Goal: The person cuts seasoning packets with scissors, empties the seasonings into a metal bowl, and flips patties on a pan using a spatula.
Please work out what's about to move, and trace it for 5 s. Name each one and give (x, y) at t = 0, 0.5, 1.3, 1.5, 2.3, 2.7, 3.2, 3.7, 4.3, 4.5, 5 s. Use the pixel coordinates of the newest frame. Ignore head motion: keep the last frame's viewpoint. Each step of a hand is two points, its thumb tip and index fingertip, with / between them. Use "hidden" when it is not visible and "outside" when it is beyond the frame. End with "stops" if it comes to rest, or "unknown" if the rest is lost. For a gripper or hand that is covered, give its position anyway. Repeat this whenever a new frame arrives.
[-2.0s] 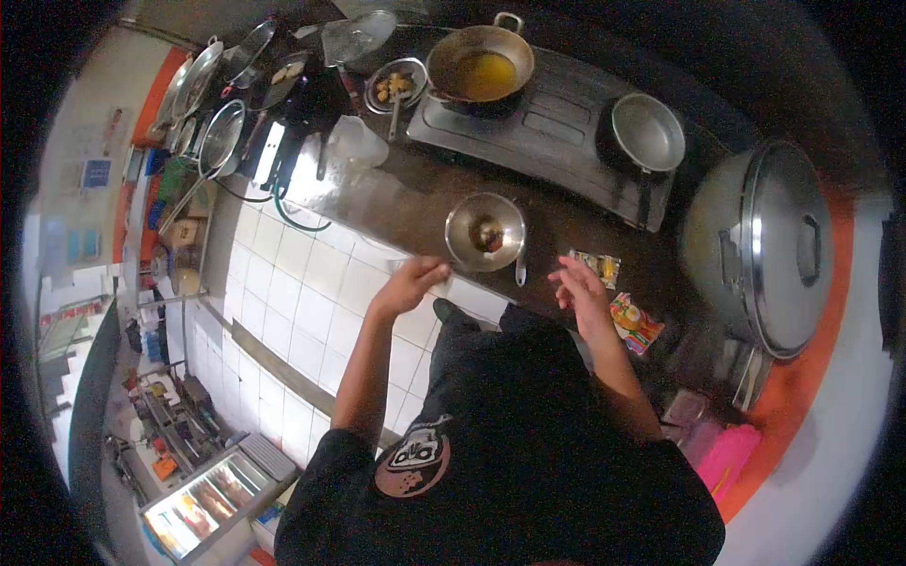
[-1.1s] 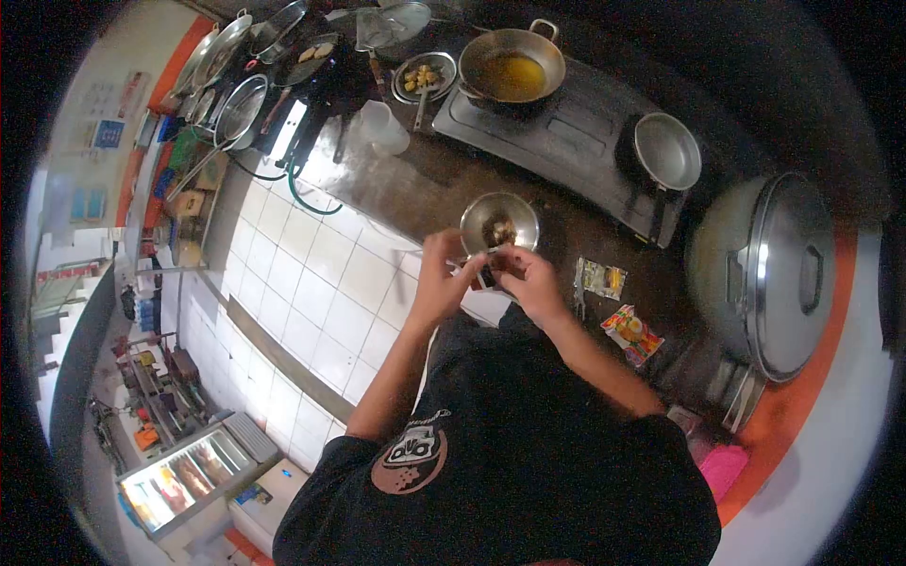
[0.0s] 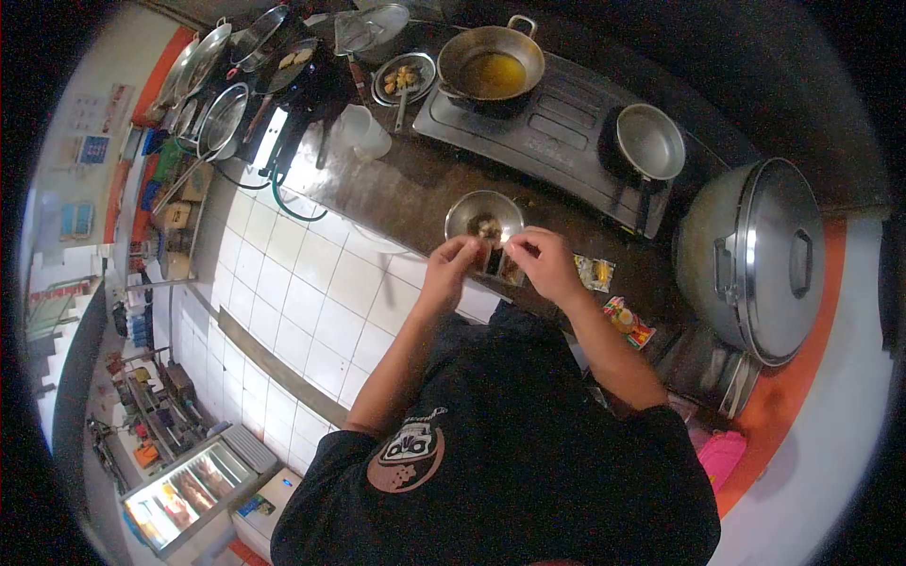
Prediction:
clear sachet of orange and dark sauce: (500, 263) (501, 218) (498, 219) (496, 216) (520, 219) (515, 221) (514, 217) (521, 223) (528, 230) (536, 234) (565, 255)
black-handled scissors: hidden hidden (564, 297) (571, 307) (586, 302) (581, 287) (580, 281) (579, 280) (585, 281) (588, 281) (602, 292)
left hand: (477, 246)/(484, 241) (505, 227)/(501, 206) (500, 227)/(493, 202) (498, 228)/(496, 202) (521, 232)/(512, 199) (520, 231)/(512, 203) (519, 229)/(509, 197) (525, 234)/(518, 202) (541, 241)/(538, 212) (548, 245)/(546, 218) (573, 270)/(574, 241)
right hand: (511, 246)/(513, 245) (542, 227)/(538, 223) (562, 319)/(573, 302) (572, 321)/(570, 310) (573, 317)/(586, 280) (569, 310)/(583, 275) (572, 307)/(584, 272) (571, 307)/(583, 275) (578, 307)/(591, 276) (584, 307)/(597, 280) (593, 322)/(611, 294)

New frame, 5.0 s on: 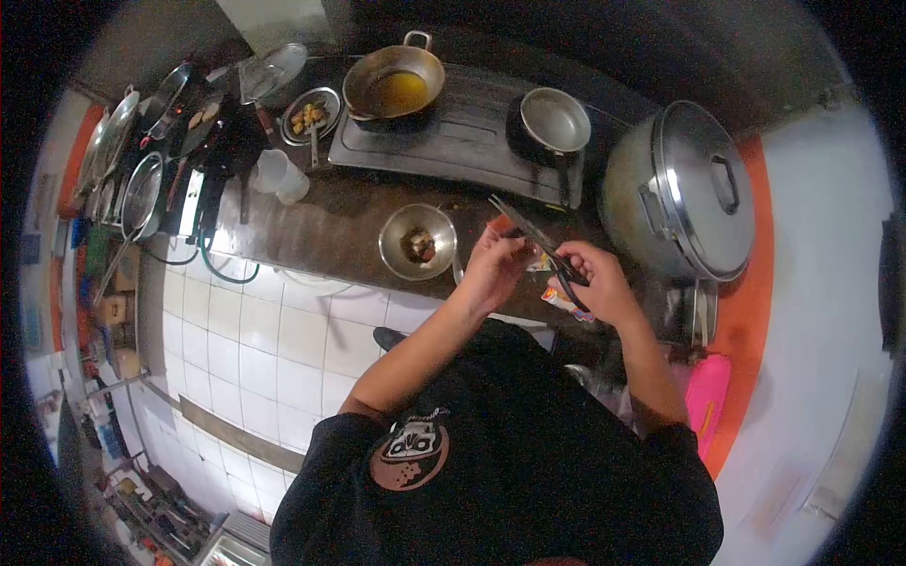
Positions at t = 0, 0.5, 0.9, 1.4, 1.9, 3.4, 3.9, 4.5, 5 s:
clear sachet of orange and dark sauce: (508, 232) (520, 249) (459, 252) (410, 253) (411, 253) (413, 260) (414, 254) stops
black-handled scissors: (552, 256) (558, 277) (529, 282) (520, 277) stops
left hand: (520, 242)/(513, 218) (525, 261)/(526, 239) (459, 258)/(455, 243) (418, 257)/(411, 253) (417, 260)/(409, 261) (415, 260)/(413, 265) (416, 262)/(420, 263) (416, 257)/(413, 268) (415, 249)/(412, 262)
right hand: (553, 284)/(561, 254) (557, 299)/(565, 278) (528, 301)/(536, 287) (480, 278)/(483, 269) (423, 256)/(425, 260) (417, 258)/(419, 257) (415, 252)/(416, 251) (419, 253)/(421, 257) (419, 254)/(424, 256)

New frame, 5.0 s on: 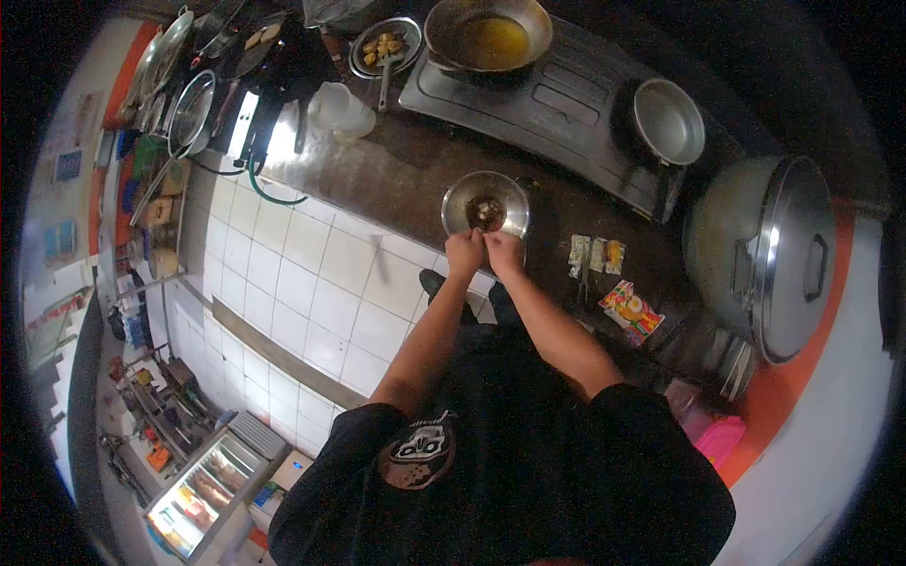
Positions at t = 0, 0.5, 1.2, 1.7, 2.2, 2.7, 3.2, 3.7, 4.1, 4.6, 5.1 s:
clear sachet of orange and dark sauce: (481, 231) (506, 228) hidden hidden hidden hidden hidden hidden hidden hidden hidden
slotted spatula: (386, 76) (386, 76) (386, 76) (386, 76) (389, 65) (293, 51) (235, 33) (239, 27) (222, 46) (229, 43) (211, 40)
round browned patty: (269, 34) (269, 34) (269, 34) (269, 34) (269, 34) (269, 34) (269, 34) (269, 34) (269, 34) (269, 34) (227, 44)
left hand: (480, 227)/(474, 238) (465, 232)/(460, 237) (416, 381)/(412, 372) (375, 383)/(368, 371) (286, 342)/(288, 337) (249, 323)/(252, 319) (269, 330)/(275, 330) (215, 225)/(218, 221) (213, 124)/(218, 121) (211, 124)/(215, 122) (205, 124)/(210, 121)
right hand: (484, 234)/(489, 236) (517, 233)/(519, 231) (538, 240)/(544, 234) (418, 155)/(420, 157) (387, 82)/(395, 87) (295, 82)/(296, 88) (232, 46)/(240, 44) (235, 36)/(244, 32) (221, 34)/(222, 38) (228, 45)/(228, 47) (210, 47)/(216, 37)

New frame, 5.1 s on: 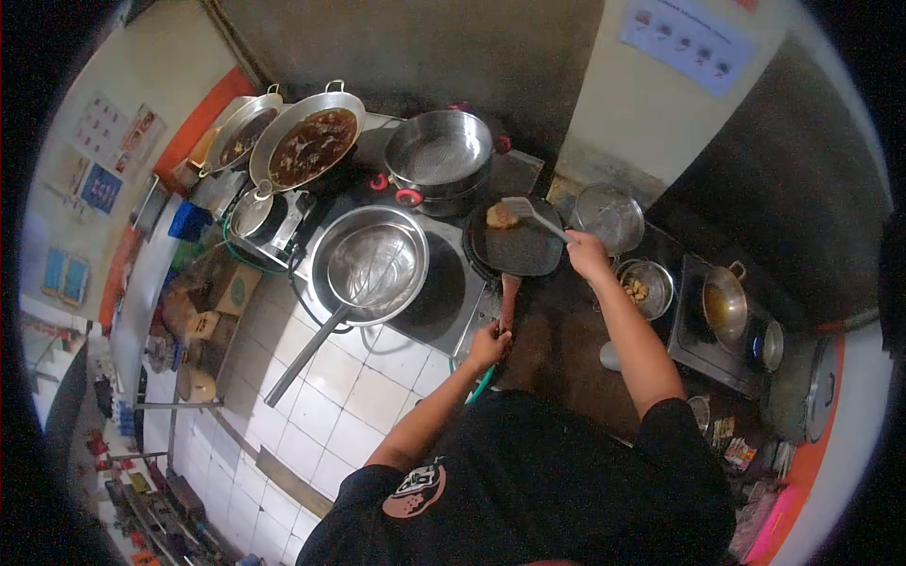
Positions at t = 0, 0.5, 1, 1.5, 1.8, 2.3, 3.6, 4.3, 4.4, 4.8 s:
slotted spatula: (535, 216) (528, 203) (541, 205) (545, 220) (542, 220) (522, 229) (533, 233) (554, 245) (566, 247) (554, 218)
round browned patty: (504, 215) (509, 214) (504, 213) (504, 213) (504, 213) (497, 211) (503, 210) (530, 220) (538, 227) (538, 226)
right hand: (570, 243)/(568, 229) (558, 218)/(548, 210) (566, 221)/(565, 220) (575, 239)/(572, 246) (571, 239)/(568, 244) (553, 245)/(554, 250) (565, 256)/(561, 255) (586, 269)/(582, 268) (596, 266)/(593, 264) (588, 236)/(587, 238)

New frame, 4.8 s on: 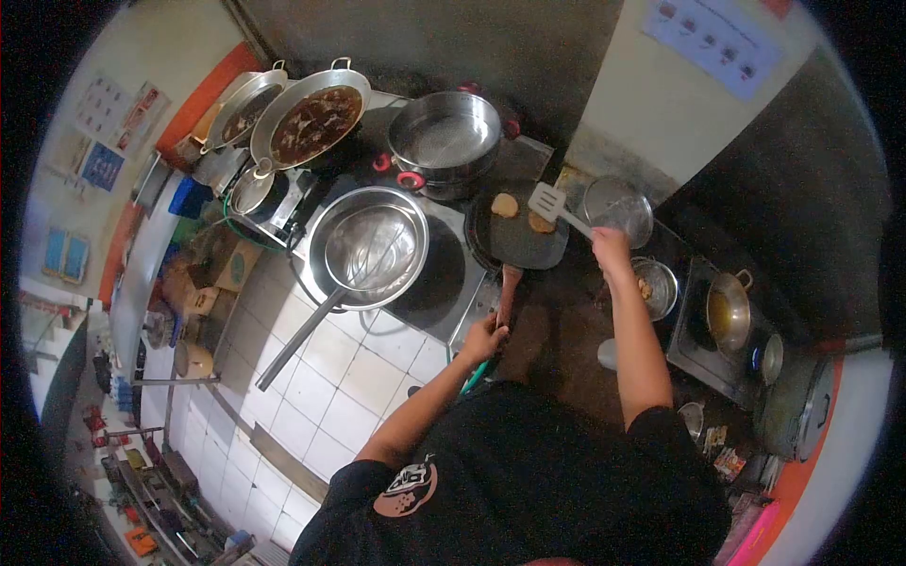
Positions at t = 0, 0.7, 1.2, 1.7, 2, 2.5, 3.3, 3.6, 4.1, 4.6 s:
slotted spatula: (561, 211) (529, 219) (531, 213) (536, 214) (551, 203) (573, 217) (566, 208) (538, 205) (564, 221) (578, 220)
right hand: (595, 233)/(594, 235) (565, 242)/(563, 242) (572, 250)/(571, 238) (563, 245)/(564, 238) (579, 231)/(581, 226) (603, 247)/(604, 240) (596, 247)/(597, 236) (566, 238)/(566, 226) (584, 250)/(584, 237) (607, 262)/(609, 251)

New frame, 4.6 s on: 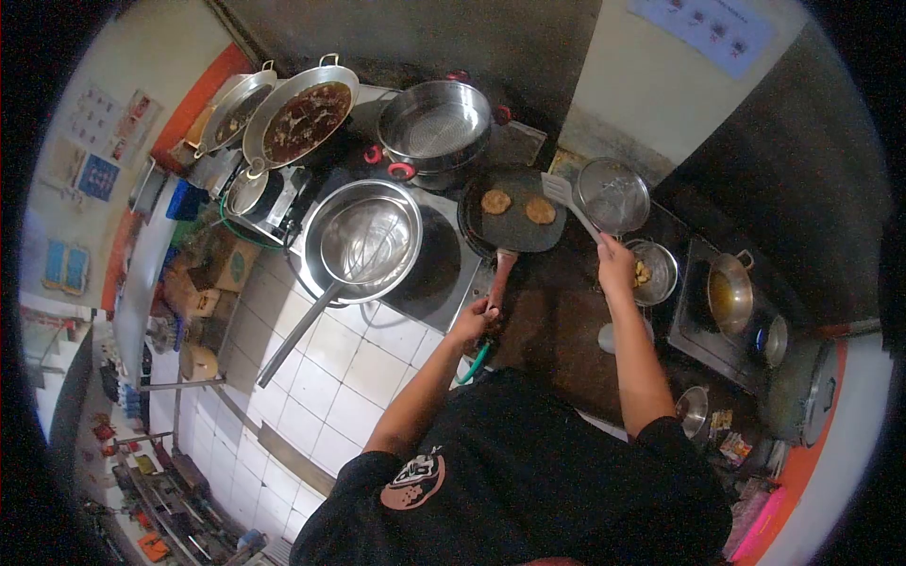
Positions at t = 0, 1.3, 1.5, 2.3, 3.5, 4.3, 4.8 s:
slotted spatula: (569, 202) (540, 200) (512, 212) (533, 196) (557, 201) (647, 301) (638, 293)
left hand: (498, 309)/(500, 301) (495, 307)/(497, 303) (497, 309)/(498, 304) (496, 309)/(498, 305) (432, 436)/(431, 432) (413, 445)/(411, 441) (424, 416)/(422, 409)
right hand: (601, 244)/(603, 233) (568, 238)/(565, 222) (542, 250)/(537, 232) (561, 225)/(554, 208) (588, 233)/(582, 218) (632, 339)/(632, 332) (617, 319)/(615, 320)

